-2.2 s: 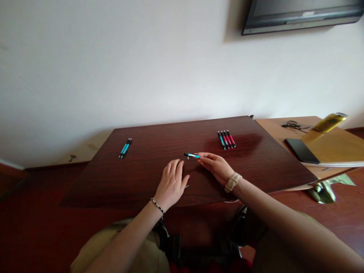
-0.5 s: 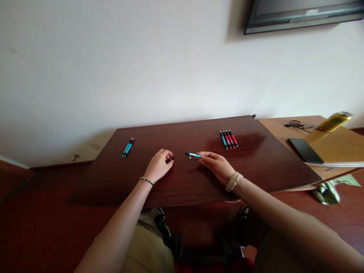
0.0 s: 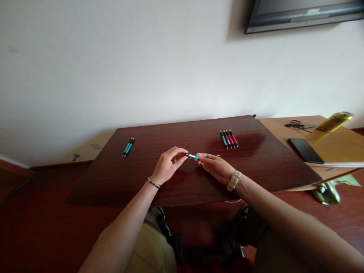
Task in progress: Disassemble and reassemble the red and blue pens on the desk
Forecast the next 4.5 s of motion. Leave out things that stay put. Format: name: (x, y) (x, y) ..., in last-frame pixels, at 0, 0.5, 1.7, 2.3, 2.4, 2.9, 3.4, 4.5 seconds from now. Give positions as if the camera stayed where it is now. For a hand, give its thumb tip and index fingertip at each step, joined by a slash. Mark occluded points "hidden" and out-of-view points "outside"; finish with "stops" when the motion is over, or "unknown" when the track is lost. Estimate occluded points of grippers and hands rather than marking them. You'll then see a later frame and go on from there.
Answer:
blue pen barrel: (192, 156) (195, 161) (178, 159) stops
left hand: (186, 157)/(188, 154) (192, 170)/(191, 167) (179, 168)/(177, 153) (178, 170)/(178, 153) (178, 170)/(178, 152) (191, 167)/(195, 164) (189, 162)/(190, 163) (184, 159)/(186, 155)
right hand: (200, 158)/(198, 155) (200, 155)/(198, 155) (201, 165)/(195, 157) (199, 161)/(196, 157) (199, 161)/(196, 156) (193, 166)/(189, 155) (193, 169)/(189, 154) (212, 154)/(209, 152)

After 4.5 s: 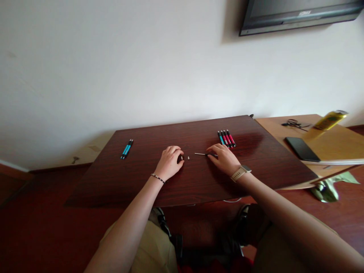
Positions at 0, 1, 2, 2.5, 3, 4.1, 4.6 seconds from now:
white ink refill: (201, 154) (201, 154) (195, 156) (191, 154) (192, 154) (196, 159) (192, 156)
left hand: (182, 160)/(184, 156) (182, 160)/(182, 160) (188, 157)/(188, 159) (179, 157)/(180, 159) (179, 159)/(180, 161) (196, 174)/(199, 173) (195, 169)/(196, 170)
right hand: (209, 155)/(207, 152) (209, 155)/(208, 154) (205, 155)/(202, 155) (213, 152)/(211, 152) (213, 154)/(209, 152) (201, 161)/(193, 149) (199, 156)/(197, 157)

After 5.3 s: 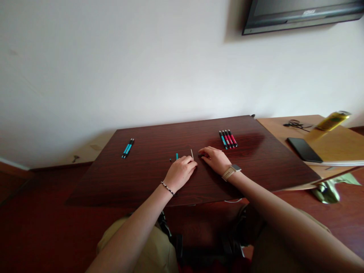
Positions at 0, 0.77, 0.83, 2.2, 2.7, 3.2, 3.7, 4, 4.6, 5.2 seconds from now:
black pen grip section: hidden hidden hidden (215, 151) (215, 151) (213, 151) (195, 161) (201, 163) (197, 163) (197, 164)
left hand: (195, 167)/(196, 169) (194, 168)/(195, 170) (194, 167)/(195, 170) (210, 185)/(208, 187) (208, 184)/(208, 186) (207, 184)/(206, 186) (194, 166)/(195, 163) (198, 167)/(195, 170) (193, 159)/(193, 180) (194, 159)/(195, 173)

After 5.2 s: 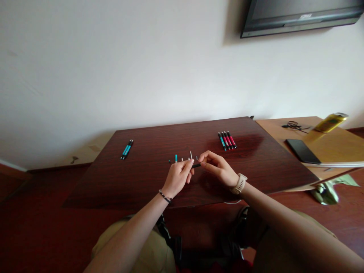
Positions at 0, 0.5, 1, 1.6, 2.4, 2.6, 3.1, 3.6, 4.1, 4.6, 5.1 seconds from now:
black pen grip section: (196, 165) (193, 163) (196, 164) (196, 165) (202, 157) stops
left hand: (193, 160)/(194, 174) (192, 160)/(193, 173) (195, 163)/(195, 174) (197, 163)/(197, 166) (207, 179)/(206, 183) (208, 182)/(207, 185) (207, 183)/(206, 186) (207, 183)/(207, 185) (207, 184)/(206, 186) (205, 193)/(208, 193) (207, 200)/(208, 199)
right hand: (202, 163)/(201, 162) (207, 157)/(207, 157) (211, 157)/(208, 156) (198, 175)/(195, 156) (204, 162)/(200, 152) (203, 162)/(200, 152) (208, 160)/(206, 151) (211, 156)/(210, 156) (209, 156)/(206, 152) (192, 198)/(182, 186) (190, 202)/(181, 189)

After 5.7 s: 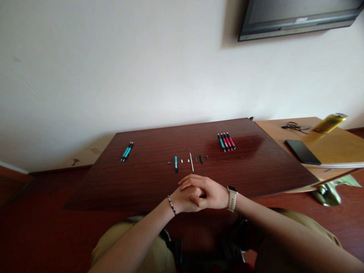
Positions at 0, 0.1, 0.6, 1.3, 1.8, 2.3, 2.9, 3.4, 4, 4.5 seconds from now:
black pen grip section: (201, 159) (201, 159) (201, 159) (201, 159) (201, 159) (201, 159) (201, 158) (200, 154) (191, 168) hidden
left hand: (203, 200)/(207, 200) (203, 201)/(206, 202) (202, 201)/(205, 202) (204, 201)/(206, 203) (204, 202)/(205, 204) (207, 198)/(210, 198) (211, 198)/(207, 203) (201, 173)/(203, 181) (195, 166)/(197, 173) (195, 168)/(196, 175)
right hand: (193, 201)/(181, 192) (193, 200)/(181, 192) (195, 201)/(181, 193) (197, 201)/(181, 194) (197, 202)/(182, 194) (195, 199)/(183, 186) (201, 163)/(198, 144) (201, 161)/(207, 135) (193, 179)/(194, 155) (212, 157)/(211, 150)

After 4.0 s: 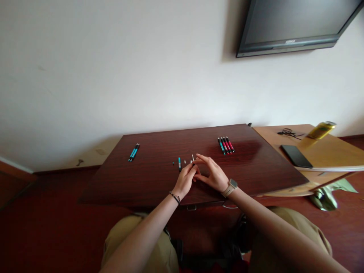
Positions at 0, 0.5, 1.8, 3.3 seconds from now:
black pen grip section: (195, 167) hidden (201, 171) (207, 169)
silver pen tip cone: hidden (209, 158) (203, 168) hidden
left hand: (198, 165)/(199, 172) (198, 168)/(199, 174) (204, 173)/(206, 174) (204, 171)/(202, 173)
right hand: (196, 176)/(197, 155) (213, 158)/(212, 152) (205, 169)/(204, 168) (210, 163)/(217, 173)

